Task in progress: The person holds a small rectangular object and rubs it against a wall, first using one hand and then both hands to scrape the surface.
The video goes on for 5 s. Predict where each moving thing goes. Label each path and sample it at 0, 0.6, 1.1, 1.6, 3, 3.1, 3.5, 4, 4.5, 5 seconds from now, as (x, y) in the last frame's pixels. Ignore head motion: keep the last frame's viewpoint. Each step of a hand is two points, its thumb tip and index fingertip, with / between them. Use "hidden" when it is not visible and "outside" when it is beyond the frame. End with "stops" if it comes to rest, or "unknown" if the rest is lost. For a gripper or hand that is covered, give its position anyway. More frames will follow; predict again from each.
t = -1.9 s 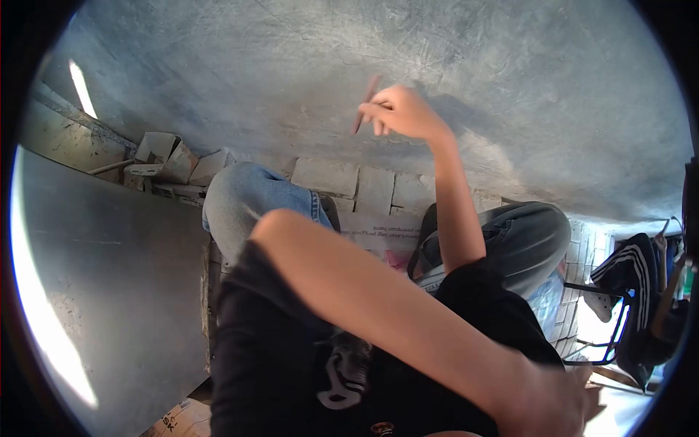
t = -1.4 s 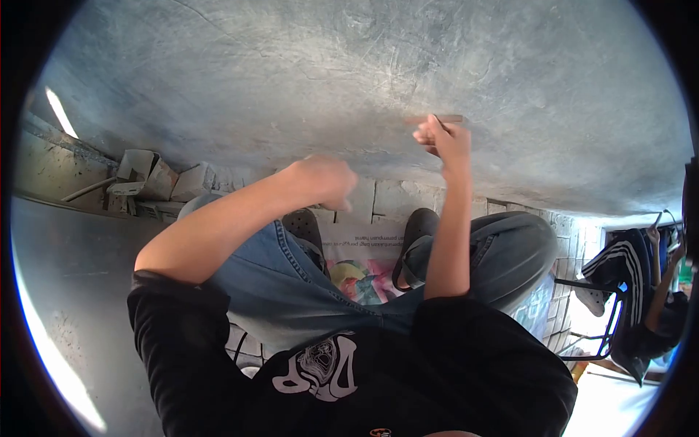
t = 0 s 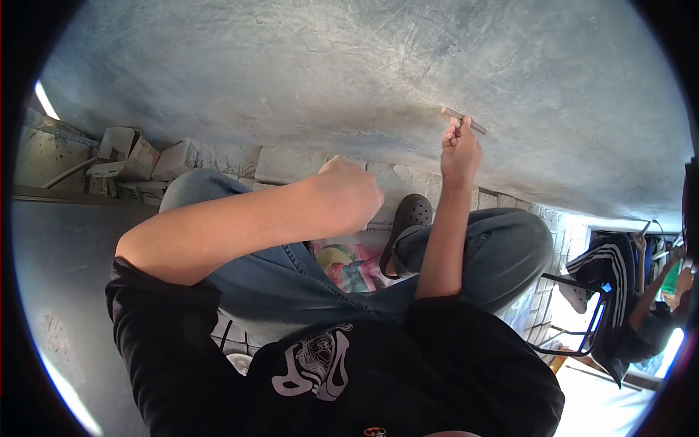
folded brown sandpaper strip: (463, 120) (480, 114) (501, 106) (433, 103) (428, 103) (415, 96) (426, 103) (439, 107) (478, 133) (472, 121)
left hand: (356, 229)/(348, 205) (351, 227)/(345, 202) (355, 227)/(349, 204) (355, 227)/(353, 203) (353, 215)/(347, 194) (358, 220)/(352, 198) (361, 217)/(357, 195) (358, 222)/(355, 197) (347, 216)/(343, 192) (350, 214)/(345, 190)
right hand: (466, 117)/(454, 118) (486, 110)/(470, 106) (513, 109)/(487, 91) (439, 102)/(422, 109) (439, 102)/(421, 108) (420, 92)/(403, 101) (436, 104)/(419, 108) (445, 105)/(429, 111) (482, 129)/(472, 129) (476, 122)/(461, 126)

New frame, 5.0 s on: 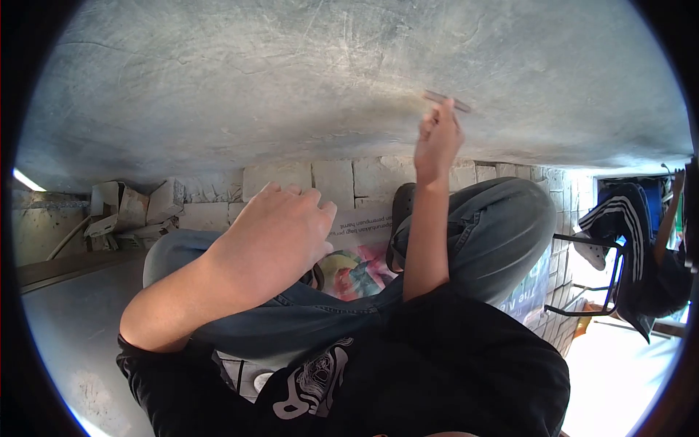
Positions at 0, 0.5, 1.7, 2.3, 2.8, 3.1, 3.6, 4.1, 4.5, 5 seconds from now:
folded brown sandpaper strip: (448, 102) (452, 107) (439, 118) (435, 108) (422, 95) (418, 100) (412, 90) (394, 107) (386, 98) (388, 98)
left hand: (324, 245)/(313, 221) (325, 242)/(314, 217) (330, 237)/(318, 211) (333, 241)/(324, 213) (333, 243)/(323, 216) (334, 238)/(325, 210) (331, 242)/(323, 214) (331, 237)/(323, 210) (334, 239)/(327, 210) (341, 246)/(335, 217)
right hand: (452, 101)/(437, 110) (456, 105)/(442, 106) (444, 116)/(432, 118) (438, 107)/(422, 115) (426, 93)/(408, 104) (419, 100)/(402, 111) (413, 88)/(395, 101) (392, 102)/(378, 114) (382, 96)/(364, 111) (382, 96)/(368, 112)

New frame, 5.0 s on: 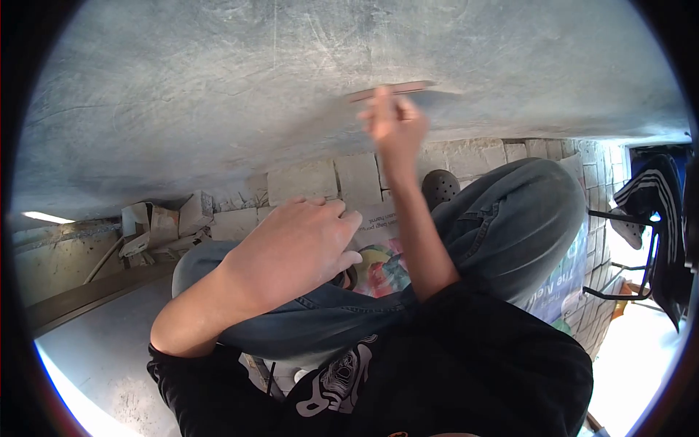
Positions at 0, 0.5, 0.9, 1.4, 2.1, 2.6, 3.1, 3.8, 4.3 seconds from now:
folded brown sandpaper strip: (389, 91) (431, 79) (432, 79) (366, 91) (391, 88) (384, 81) (421, 80) (435, 84) (384, 86)
left hand: (349, 260)/(342, 229) (338, 251)/(330, 222) (336, 259)/(334, 229) (350, 270)/(348, 241) (349, 261)/(340, 235) (361, 260)/(352, 231) (343, 259)/(332, 231) (338, 258)/(330, 226) (343, 245)/(333, 216)
right hand: (381, 89)/(371, 109) (432, 77)/(413, 89) (427, 80)/(412, 98) (359, 91)/(350, 113) (384, 88)/(370, 103) (375, 82)/(364, 101) (412, 77)/(395, 95) (423, 79)/(406, 97) (380, 86)/(365, 102)

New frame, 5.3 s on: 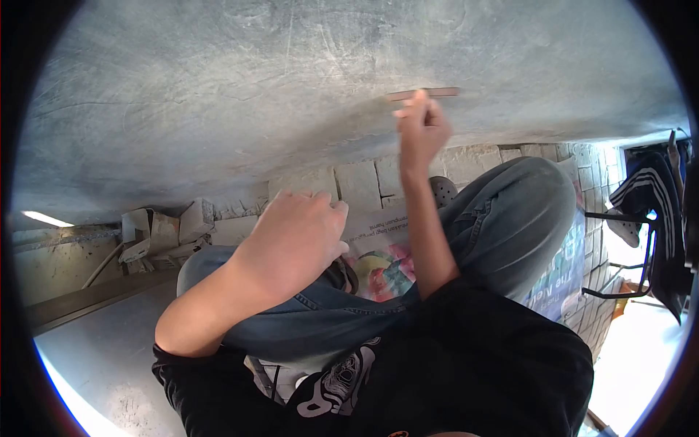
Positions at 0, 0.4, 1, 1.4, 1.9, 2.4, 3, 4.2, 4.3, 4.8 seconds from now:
folded brown sandpaper strip: (423, 94) (419, 95) (426, 93) (449, 81) (413, 86) (370, 103) (413, 72) (408, 90) (364, 114) (374, 117)
left hand: (348, 248)/(338, 219) (347, 263)/(338, 234) (365, 252)/(354, 221) (350, 253)/(339, 221) (344, 257)/(335, 223) (362, 251)/(354, 220) (351, 256)/(337, 226) (348, 253)/(336, 221) (359, 256)/(348, 225) (362, 249)/(349, 222)
right hand: (416, 95)/(404, 107) (412, 98)/(402, 113) (414, 94)/(404, 111) (437, 82)/(423, 100) (406, 87)/(401, 102) (363, 107)/(362, 119) (396, 82)/(395, 101) (402, 91)/(396, 110) (360, 115)/(362, 132) (368, 119)/(365, 132)

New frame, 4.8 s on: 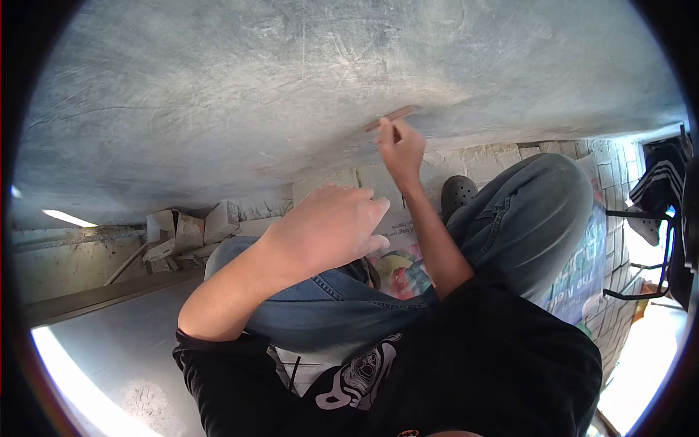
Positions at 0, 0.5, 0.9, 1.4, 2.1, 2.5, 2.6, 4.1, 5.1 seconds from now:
folded brown sandpaper strip: (391, 118) (416, 87) (412, 87) (385, 120) (380, 115) (375, 128) (379, 128) (373, 113) (373, 139)
left hand: (379, 242)/(367, 216) (369, 251)/(356, 226) (371, 251)/(358, 226) (371, 247)/(358, 222) (372, 245)/(360, 221) (371, 249)/(359, 226) (372, 249)/(360, 224) (369, 246)/(357, 225) (366, 244)/(354, 220)
right hand: (384, 119)/(383, 132) (404, 94)/(401, 110) (401, 95)/(400, 113) (383, 121)/(386, 133) (373, 120)/(377, 130) (374, 126)/(376, 138) (374, 130)/(376, 143) (366, 117)/(369, 131) (369, 143)/(375, 153)

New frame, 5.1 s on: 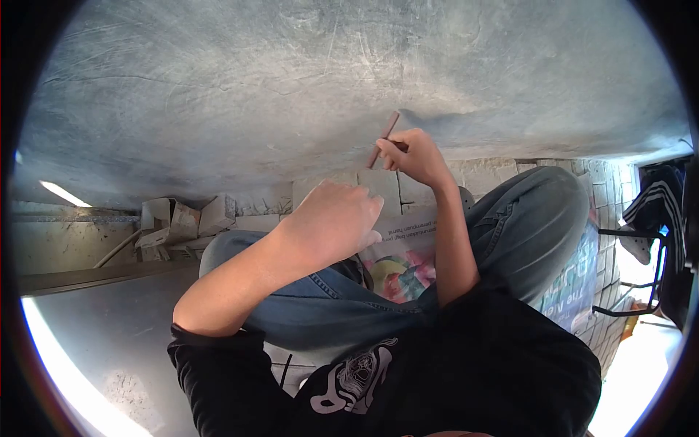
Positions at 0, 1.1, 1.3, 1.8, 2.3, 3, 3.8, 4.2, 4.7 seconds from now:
folded brown sandpaper strip: (383, 140) (380, 142) (382, 139) (390, 117) (385, 110) (413, 82) (422, 98) (418, 102) (409, 112)
left hand: (372, 238)/(362, 214) (395, 113)/(387, 107) (398, 117)/(392, 107) (401, 116)/(388, 104) (391, 93)/(376, 90) (389, 78)/(384, 76) (400, 103)/(392, 63) (399, 108)/(393, 73) (394, 108)/(384, 82)
right hand: (379, 143)/(383, 154) (384, 145)/(376, 163) (382, 150)/(377, 159) (381, 133)/(383, 133) (382, 128)/(391, 134) (450, 92)/(444, 83) (459, 98)/(444, 81) (482, 94)/(442, 81) (457, 105)/(424, 97)

